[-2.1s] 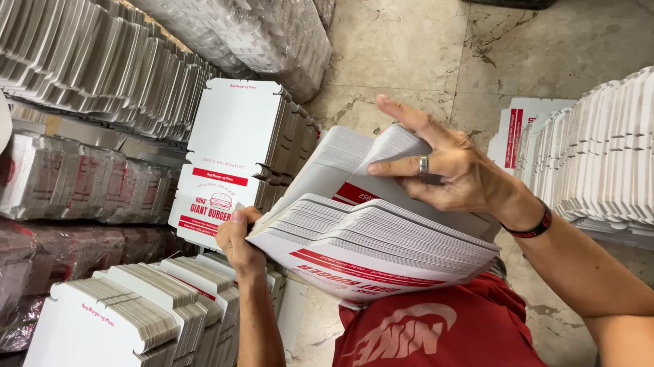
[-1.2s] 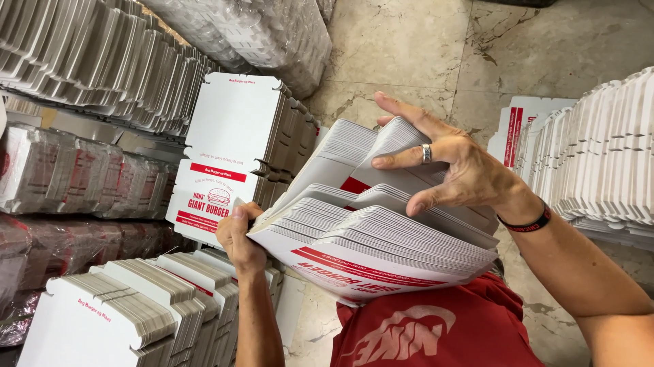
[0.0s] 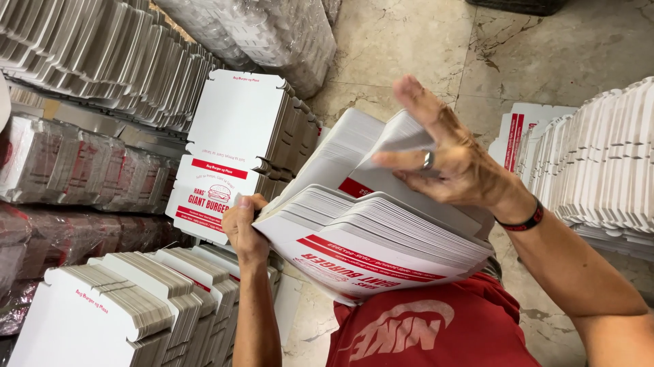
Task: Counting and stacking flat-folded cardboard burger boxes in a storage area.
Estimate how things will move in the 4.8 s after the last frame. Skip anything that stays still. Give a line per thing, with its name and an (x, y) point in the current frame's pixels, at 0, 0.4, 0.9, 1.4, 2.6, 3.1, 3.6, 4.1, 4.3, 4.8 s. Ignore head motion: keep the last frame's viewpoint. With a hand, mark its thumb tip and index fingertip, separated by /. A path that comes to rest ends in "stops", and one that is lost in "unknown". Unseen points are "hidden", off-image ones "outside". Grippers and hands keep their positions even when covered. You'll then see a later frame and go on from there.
right hand: (394, 164)/(380, 161) (403, 222)/(372, 166) (404, 216)/(375, 168) (387, 174)/(363, 167) (395, 209)/(369, 171) (395, 232)/(361, 177) (377, 193)/(367, 164) (383, 225)/(362, 185) (385, 220)/(363, 185) (385, 215)/(364, 185)

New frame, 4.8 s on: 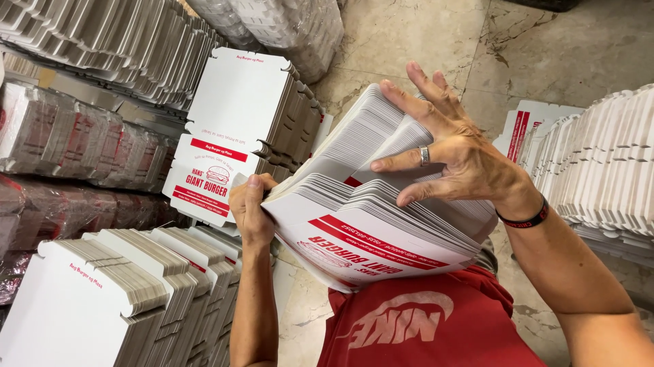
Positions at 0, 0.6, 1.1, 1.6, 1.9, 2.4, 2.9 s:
right hand: (395, 201)/(376, 169) (394, 227)/(366, 173) (387, 211)/(367, 174) (384, 200)/(368, 174) (377, 181)/(376, 170) (381, 219)/(360, 180) (380, 190)/(369, 177)

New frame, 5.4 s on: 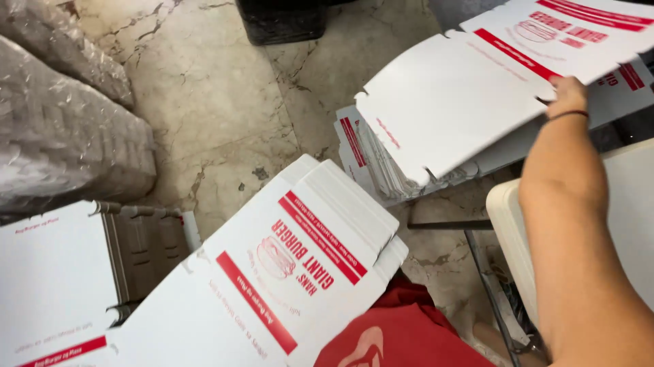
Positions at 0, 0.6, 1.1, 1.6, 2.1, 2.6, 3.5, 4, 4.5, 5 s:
bundle of flat white burger boxes: hidden hidden (261, 298) (253, 283) (276, 287) (249, 249) (75, 337) (92, 330) (94, 330) (86, 334)
thin batch of flat white burger boxes: (496, 76) (525, 101) (451, 156) stops
right hand: (546, 78)/(548, 76) (522, 74)/(542, 61) (313, 162)/(312, 185) (302, 191)/(305, 173) (409, 198)/(391, 170) (301, 136)/(300, 118) outside (13, 251)/(25, 235) (24, 239)/(32, 228) (18, 247)/(26, 233)

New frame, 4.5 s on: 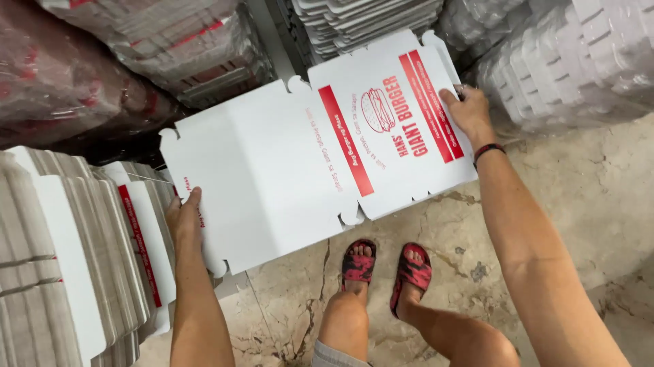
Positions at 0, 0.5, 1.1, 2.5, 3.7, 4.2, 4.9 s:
bundle of flat white burger boxes: (319, 151) (317, 147) (318, 148) (434, 147) stops
left hand: (195, 187)/(180, 193) (199, 184)/(188, 188) (198, 190)/(182, 194) outside outside outside outside
right hand: (441, 86)/(449, 86) (438, 92)/(451, 89) (455, 92)/(478, 79) outside outside outside outside

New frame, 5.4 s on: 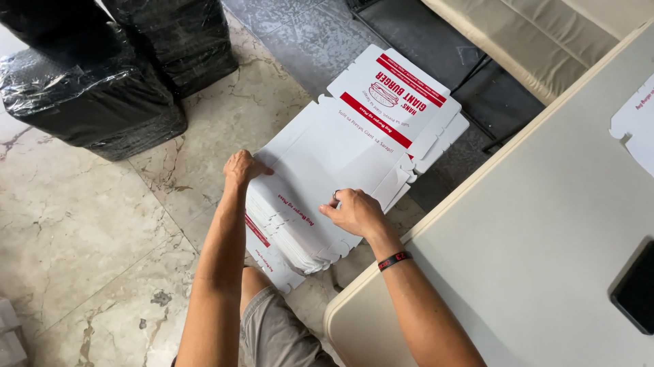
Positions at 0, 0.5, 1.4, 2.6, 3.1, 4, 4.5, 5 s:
bundle of flat white burger boxes: (356, 151) (357, 152) (356, 149) (352, 127) outside outside outside outside
left hand: (273, 175)/(252, 165) (273, 175)/(252, 166) (270, 167)/(254, 165) (310, 105)/(305, 96) outside outside outside outside
right hand: (321, 208)/(332, 213) (321, 208)/(332, 213) (323, 206)/(332, 211) (484, 173)/(455, 162) (331, 183)/(348, 181) (228, 213)/(268, 218) (177, 247)/(221, 253) (90, 363)/(127, 342)

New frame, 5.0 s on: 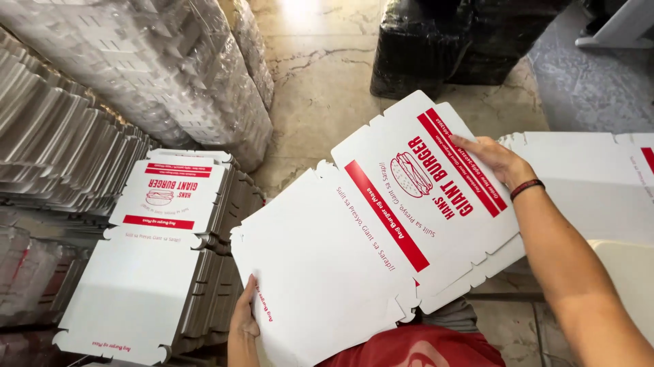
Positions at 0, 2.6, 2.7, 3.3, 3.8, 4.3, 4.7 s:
bundle of flat white burger boxes: (368, 234) (374, 216) (372, 227) (357, 202) (351, 240) (333, 250) (344, 266)
left hand: (256, 276)/(270, 276) (213, 257)/(205, 233) (213, 253)/(202, 229) (212, 264)/(196, 247) (242, 255)/(230, 269) (212, 285)/(214, 287) (253, 292)/(262, 292)
right hand: (454, 136)/(447, 151) (581, 165)/(531, 166) (578, 175)/(514, 166) (526, 147)/(514, 138) (420, 166)/(438, 166) (407, 166)/(422, 170) (342, 172)/(358, 170)

